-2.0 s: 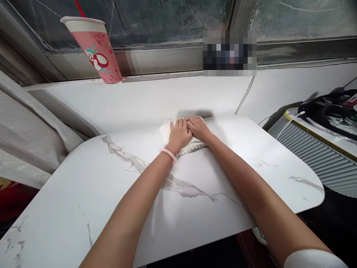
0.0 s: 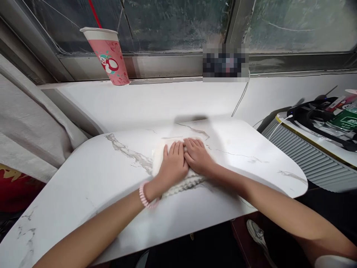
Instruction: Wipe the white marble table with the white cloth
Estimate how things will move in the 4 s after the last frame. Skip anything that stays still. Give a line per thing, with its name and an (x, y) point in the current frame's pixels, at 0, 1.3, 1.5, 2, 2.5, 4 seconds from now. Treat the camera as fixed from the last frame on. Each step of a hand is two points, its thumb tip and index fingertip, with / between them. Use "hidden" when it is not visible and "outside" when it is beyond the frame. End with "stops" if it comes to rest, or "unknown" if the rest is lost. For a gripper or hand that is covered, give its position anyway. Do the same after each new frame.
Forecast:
white cloth: (178, 167) (159, 194) (144, 217) (134, 167) (131, 139) (93, 172)
left hand: (184, 156)/(183, 143) (165, 186)/(165, 163) (154, 211)/(153, 182) (136, 161)/(139, 147) (133, 134)/(136, 126) (96, 166)/(98, 153)
right hand: (187, 151)/(181, 148) (167, 177)/(161, 167) (159, 202)/(145, 188) (137, 156)/(132, 150) (134, 130)/(132, 130) (92, 163)/(92, 158)

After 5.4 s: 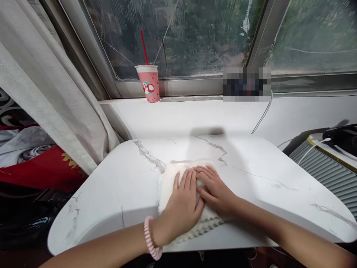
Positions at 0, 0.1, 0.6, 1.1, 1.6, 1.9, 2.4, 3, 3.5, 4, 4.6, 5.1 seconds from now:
white cloth: (191, 199) (196, 189) (200, 149) (208, 161) (258, 217) (255, 188) (212, 148) (210, 145) (208, 149) (205, 194) (189, 186) (177, 150)
left hand: (202, 195)/(200, 172) (205, 184)/(203, 164) (206, 144)/(201, 135) (214, 158)/(207, 146) (286, 233)/(272, 197) (272, 195)/(263, 171) (215, 142)/(215, 136) (211, 139)/(211, 134) (209, 145)/(208, 138) (209, 183)/(209, 178) (193, 173)/(194, 162) (177, 143)/(180, 138)
right hand: (199, 188)/(190, 178) (202, 177)/(194, 170) (206, 140)/(199, 135) (212, 152)/(207, 145) (264, 202)/(254, 179) (258, 175)/(251, 165) (218, 139)/(213, 136) (215, 135)/(211, 134) (211, 141)/(208, 137) (210, 175)/(204, 172) (196, 168)/(191, 161) (180, 140)/(178, 136)

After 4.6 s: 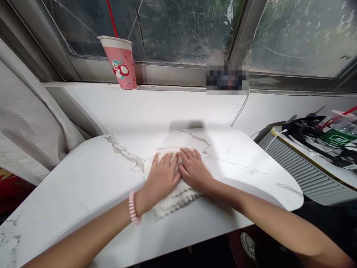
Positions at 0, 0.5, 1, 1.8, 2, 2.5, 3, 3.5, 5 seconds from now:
white cloth: (176, 182) (161, 145) (144, 141) (51, 253) (57, 253) (151, 151) (162, 204) (222, 180) (222, 174)
left hand: (179, 168)/(180, 157) (160, 137)/(164, 132) (142, 134)/(145, 129) (43, 251)/(56, 214) (55, 242)/(63, 213) (149, 145)/(148, 139) (163, 198)/(163, 178) (230, 182)/(223, 163) (228, 173)/(220, 158)
right hand: (182, 163)/(176, 156) (164, 134)/(161, 130) (147, 131)/(147, 131) (46, 243)/(59, 211) (58, 243)/(65, 212) (154, 143)/(148, 139) (167, 197)/(159, 179) (226, 175)/(219, 160) (225, 167)/(218, 157)

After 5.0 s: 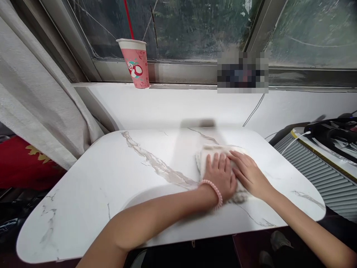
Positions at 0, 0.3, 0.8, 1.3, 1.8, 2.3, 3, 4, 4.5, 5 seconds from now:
white cloth: (229, 174) (246, 204) (215, 159) (196, 136) (196, 138) (189, 210) (161, 146) (147, 154) (70, 225) (99, 163)
left hand: (236, 174)/(228, 158) (260, 213)/(249, 185) (218, 153)/(218, 145) (194, 126)/(195, 126) (195, 132)/(194, 128) (192, 201)/(192, 179) (158, 138)/(161, 133) (144, 147)/(148, 140) (71, 210)/(81, 186) (98, 155)/(103, 149)
right hand: (233, 167)/(226, 157) (254, 198)/(244, 177) (220, 152)/(216, 145) (198, 128)/(196, 125) (199, 133)/(196, 125) (195, 201)/(195, 172) (163, 138)/(163, 131) (148, 146)/(147, 140) (66, 217)/(81, 187) (97, 156)/(100, 149)

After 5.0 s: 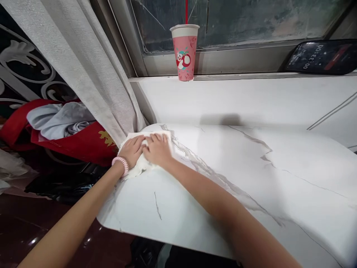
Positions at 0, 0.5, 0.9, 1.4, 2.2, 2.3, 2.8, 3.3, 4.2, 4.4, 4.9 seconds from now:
white cloth: (144, 152) (172, 130) (177, 145) (206, 222) (219, 134) (218, 132) (230, 162) (269, 193) (256, 138) (267, 150) (340, 234)
left hand: (144, 144)/(146, 139) (170, 123)/(172, 120) (175, 138)/(176, 133) (210, 209)/(207, 183) (222, 125)/(219, 122) (220, 126)/(218, 122) (233, 154)/(228, 143) (273, 183)/(262, 163) (261, 133)/(256, 126) (274, 144)/(265, 134) (356, 234)/(316, 192)
right hand: (144, 146)/(145, 139) (175, 124)/(172, 121) (180, 140)/(177, 133) (216, 216)/(205, 191) (224, 128)/(219, 123) (224, 129)/(220, 123) (239, 157)/(231, 146) (280, 189)/(265, 168) (263, 134)/(256, 127) (276, 145)/(267, 137) outside/(334, 202)

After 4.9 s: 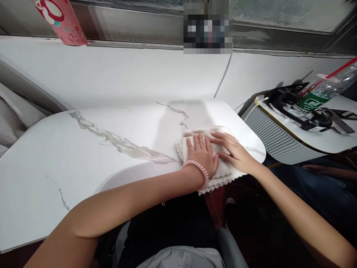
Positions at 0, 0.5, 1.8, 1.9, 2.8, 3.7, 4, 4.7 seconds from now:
white cloth: (212, 158) (228, 133) (195, 123) (197, 131) (169, 154) (157, 111) (156, 119) (142, 181)
left hand: (218, 154)/(206, 139) (232, 130)/(225, 120) (199, 115)/(196, 108) (200, 123)/(197, 115) (171, 144)/(170, 132) (153, 102)/(157, 99) (152, 112)/(154, 107) (136, 167)/(143, 152)
right hand: (217, 152)/(208, 141) (232, 126)/(224, 120) (200, 116)/(198, 110) (201, 123)/(199, 115) (174, 142)/(171, 131) (160, 102)/(158, 100) (158, 113)/(156, 108) (142, 170)/(141, 155)

